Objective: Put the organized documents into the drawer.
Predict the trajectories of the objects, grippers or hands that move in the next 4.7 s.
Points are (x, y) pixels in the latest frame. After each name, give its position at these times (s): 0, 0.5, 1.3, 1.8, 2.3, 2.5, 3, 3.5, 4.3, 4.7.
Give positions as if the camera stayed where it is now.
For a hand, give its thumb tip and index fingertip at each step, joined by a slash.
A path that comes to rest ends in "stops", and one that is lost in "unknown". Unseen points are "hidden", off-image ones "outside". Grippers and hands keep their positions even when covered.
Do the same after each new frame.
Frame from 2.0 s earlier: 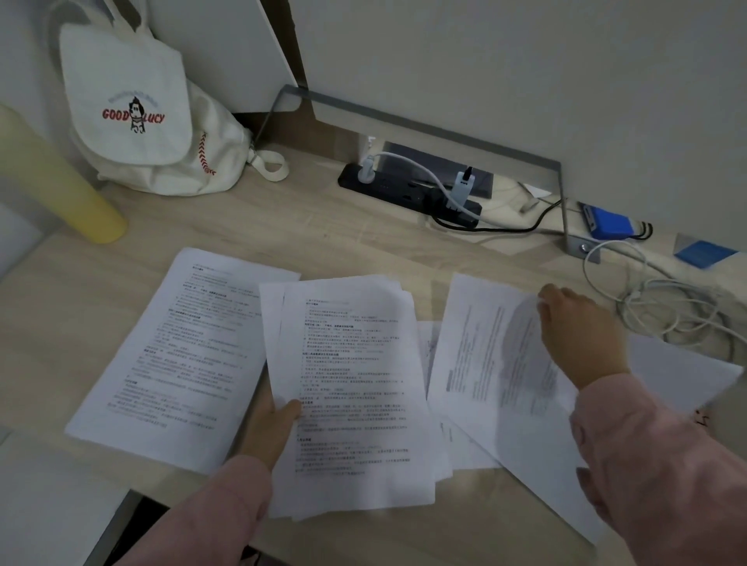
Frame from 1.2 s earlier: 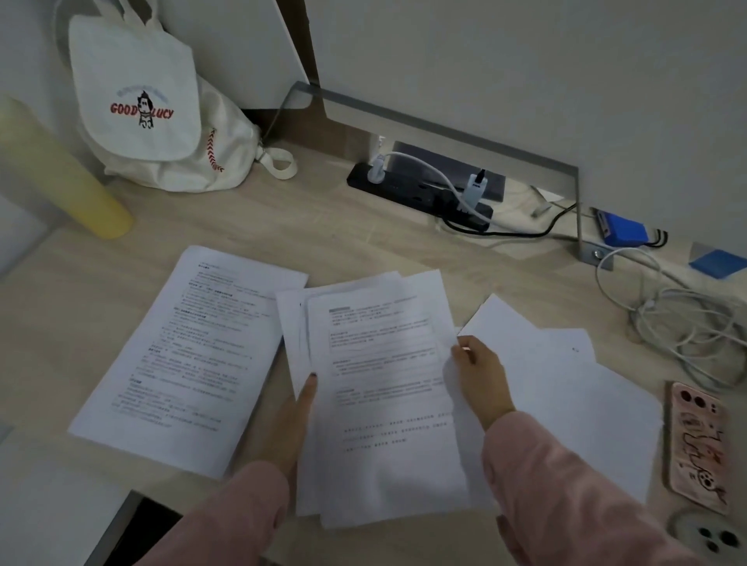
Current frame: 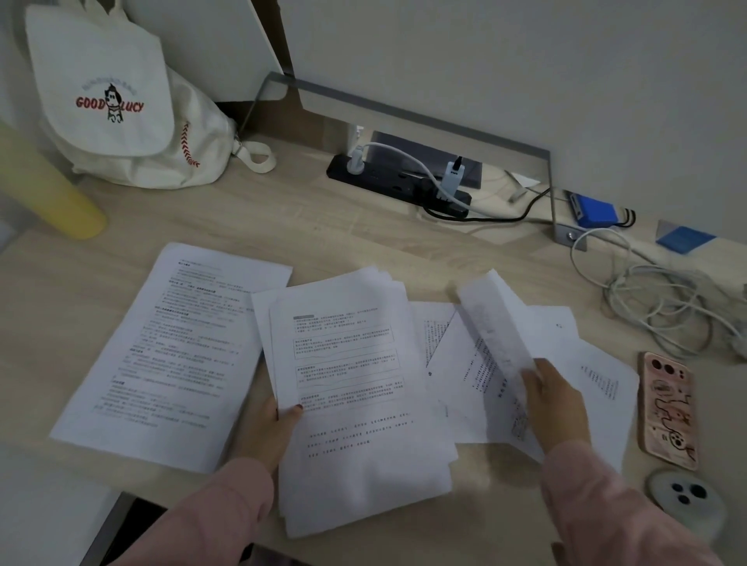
gathered stack of printed papers: (353, 399) (334, 399) (349, 423) (352, 413) (350, 416) (354, 408) (357, 394) (359, 398) (359, 399) (357, 407)
printed sheet with dense text: (508, 350) (444, 342) (412, 340) (436, 331) (435, 342) (421, 331) (361, 394) (366, 405) (367, 406) hidden
printed sheet with tables: (584, 391) (584, 391) (584, 391) (584, 391) (584, 391) (584, 391) (584, 391) (542, 391) (519, 337) (420, 362)
left hand: (301, 407)/(305, 389) (301, 409)/(304, 392) (316, 401)/(314, 386) (310, 405)/(311, 390) (310, 407)/(312, 392) (308, 407)/(311, 394) (305, 383)/(316, 385) (310, 415)/(306, 394) (305, 416)/(310, 403) (297, 388)/(314, 388)
right hand: (528, 369)/(524, 377) (507, 309)/(478, 287) (423, 404)/(409, 415) (481, 404)/(476, 406) (502, 403)/(484, 368) (476, 388)/(476, 376) (326, 408)/(322, 420) (484, 429)/(496, 389) (512, 361)/(499, 351) (456, 394)/(448, 403)

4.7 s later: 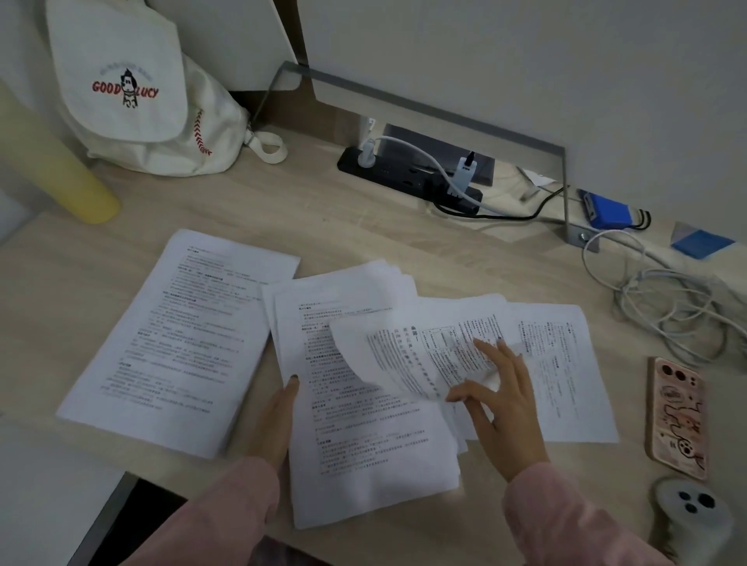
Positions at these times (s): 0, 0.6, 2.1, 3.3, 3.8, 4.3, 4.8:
gathered stack of printed papers: (360, 399) (350, 396) (363, 387) (368, 389) (363, 392) (378, 389) (397, 282)
printed sheet with tables: (426, 348) (461, 361) (370, 366) (389, 389) (387, 403) hidden hidden
printed sheet with paragraphs: (546, 371) (546, 371) (516, 369) (547, 359) (486, 321) (393, 397) hidden
left hand: (300, 377)/(317, 378) (314, 396)/(319, 383) (311, 391)/(321, 381) (313, 392)/(321, 384) (314, 392)/(323, 384) (340, 381)/(337, 371) (314, 343)/(311, 302)
right hand: (460, 389)/(451, 397) (504, 406)/(499, 395) (491, 334)/(478, 304) (547, 391)/(570, 411) (511, 365)/(499, 348) (444, 399)/(433, 389) (465, 331)/(459, 302)

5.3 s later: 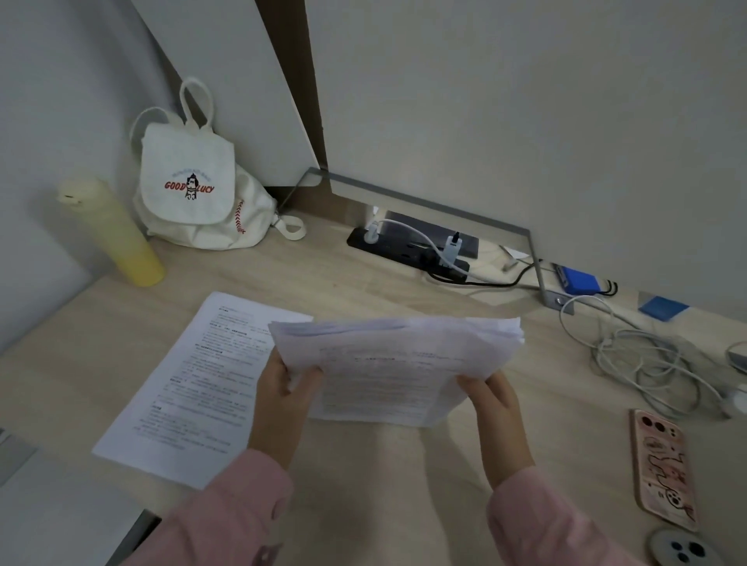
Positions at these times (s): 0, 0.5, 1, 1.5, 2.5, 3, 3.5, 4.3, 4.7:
gathered stack of printed papers: (394, 364) (358, 371) (224, 377) (227, 387) (253, 275) (237, 272) (261, 285) (273, 288) (277, 306)
left hand: (327, 367)/(322, 339) (299, 370)/(304, 356) (173, 349)/(180, 336) (176, 364)/(173, 364) (201, 288)/(197, 270) (167, 215)/(146, 186) (269, 246)/(252, 226) (246, 252)/(263, 218) (259, 246)/(271, 247)
right hand: (457, 378)/(450, 354) (416, 403)/(406, 384) (279, 386)/(272, 372) (277, 394)/(273, 389) (287, 300)/(285, 288) (295, 313)/(292, 306) (295, 314)/(295, 308) (293, 329)/(301, 320) (298, 341)/(305, 332)

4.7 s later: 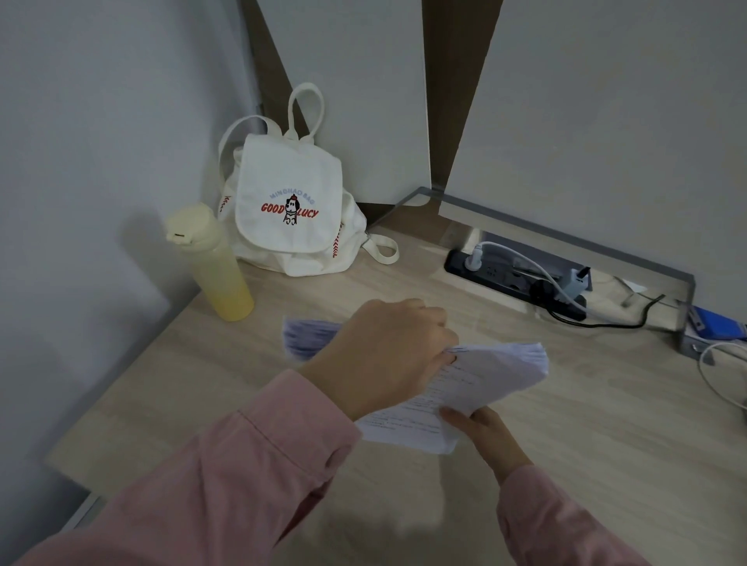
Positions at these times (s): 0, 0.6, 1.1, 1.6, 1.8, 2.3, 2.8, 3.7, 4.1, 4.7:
gathered stack of printed papers: (438, 383) (422, 361) (421, 387) (417, 378) (410, 389) (392, 371) (424, 342) (410, 435) outside outside
left hand: (465, 336)/(458, 326) (329, 343)/(331, 333) (334, 382)/(328, 364) (337, 378)/(336, 366) (325, 368)/(336, 372) (345, 367)/(347, 362) (357, 349)/(364, 322) (350, 440)/(343, 425) outside outside
right hand: (439, 411)/(440, 396) (521, 381)/(507, 357) (500, 411)/(491, 393) (490, 403)/(480, 386) (489, 404)/(474, 388) (439, 437)/(434, 408) (483, 382)/(476, 356) (471, 445)/(460, 417) outside outside

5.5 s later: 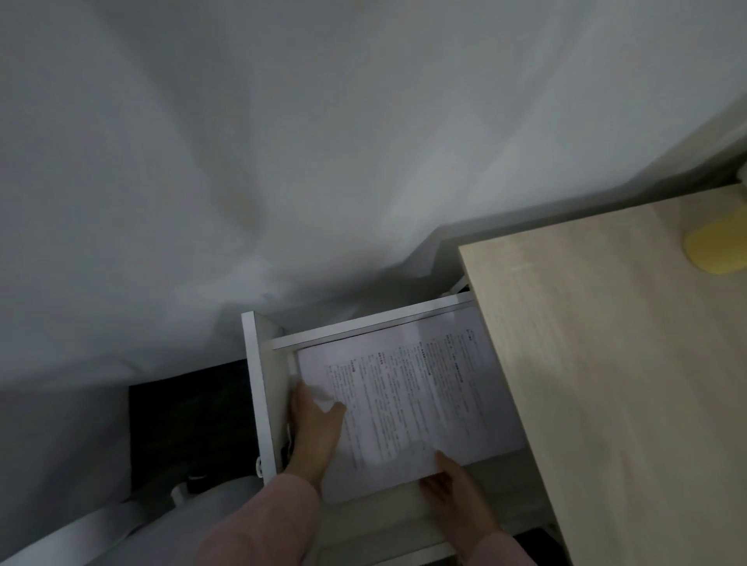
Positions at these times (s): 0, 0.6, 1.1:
white desk drawer: (391, 432) (391, 432) (398, 452)
left hand: (342, 405)/(312, 380) (340, 398)/(304, 372) (302, 398)/(273, 344)
right hand: (431, 455)/(426, 447) (450, 464)/(450, 451) (551, 388)/(550, 347)

